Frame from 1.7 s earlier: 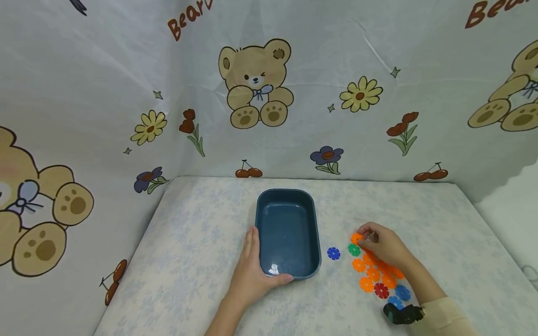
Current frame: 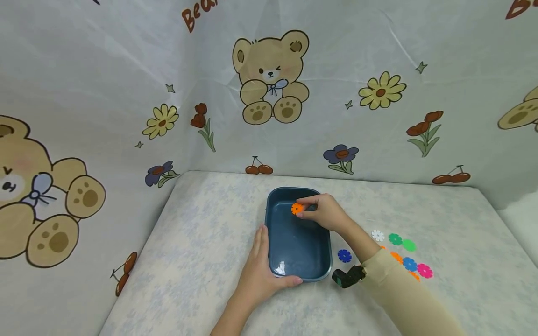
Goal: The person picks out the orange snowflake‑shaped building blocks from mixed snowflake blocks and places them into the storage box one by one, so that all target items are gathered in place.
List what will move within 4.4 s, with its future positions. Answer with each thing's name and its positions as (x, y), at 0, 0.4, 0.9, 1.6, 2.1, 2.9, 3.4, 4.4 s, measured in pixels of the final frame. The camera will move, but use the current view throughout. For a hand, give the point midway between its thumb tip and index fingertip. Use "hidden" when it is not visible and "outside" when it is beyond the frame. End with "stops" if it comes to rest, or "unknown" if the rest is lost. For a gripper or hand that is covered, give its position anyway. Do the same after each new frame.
orange snowflake block: (297, 209) (290, 214) (289, 215) (283, 213) stops
right hand: (300, 210) (292, 214) (290, 216) (287, 213) (324, 207) (384, 256) (387, 259) (385, 255)

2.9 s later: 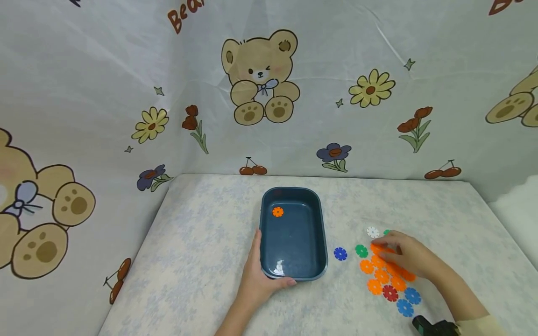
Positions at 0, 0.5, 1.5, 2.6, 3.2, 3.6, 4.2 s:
orange snowflake block: (377, 248) (376, 247) (378, 246) (361, 231) (314, 220) (292, 220) (279, 223)
right hand: (379, 253) (382, 255) (380, 251) (366, 235) (317, 225) (296, 224) (284, 228)

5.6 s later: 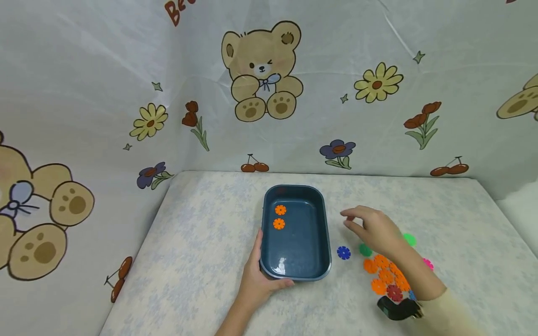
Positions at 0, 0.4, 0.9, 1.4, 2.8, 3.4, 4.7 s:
orange snowflake block: (395, 255) (395, 255) (400, 256) (402, 256) (321, 224) (284, 237) (278, 232)
right hand: (347, 222) (389, 255) (399, 259) (400, 261) (323, 227) (284, 241) (283, 238)

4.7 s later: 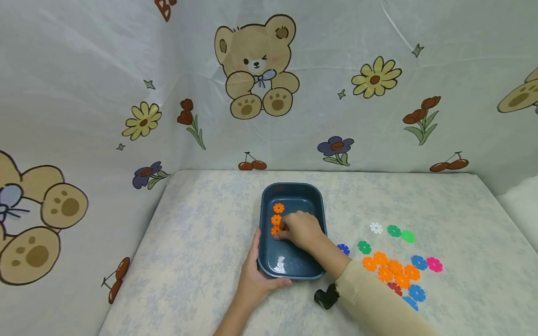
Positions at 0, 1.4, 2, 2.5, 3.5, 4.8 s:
orange snowflake block: (396, 267) (396, 267) (397, 265) (400, 266) (384, 242) (282, 235)
right hand: (281, 237) (379, 249) (391, 266) (397, 268) (388, 242) (286, 231)

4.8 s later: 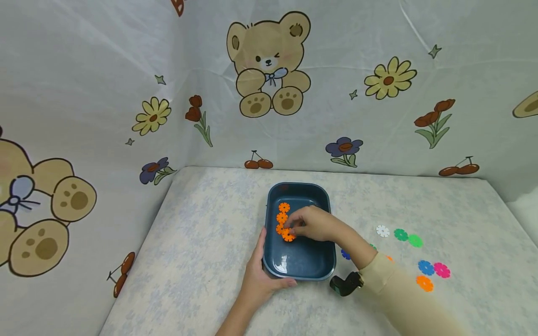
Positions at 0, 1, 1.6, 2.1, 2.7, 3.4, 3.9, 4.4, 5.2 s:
right hand: (291, 232) (284, 243) (284, 241) (283, 238) (344, 225) (415, 277) (419, 283) (425, 281) (423, 278)

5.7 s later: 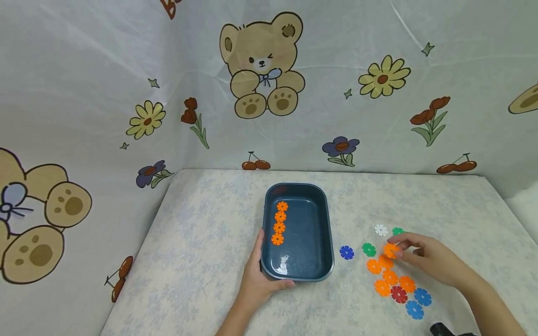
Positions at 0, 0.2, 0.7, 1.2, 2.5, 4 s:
orange snowflake block: (391, 250) (369, 239) (316, 227) (285, 246) (276, 257) (276, 257)
right hand: (396, 252) (375, 238) (322, 227) (290, 246) (307, 240) (389, 264)

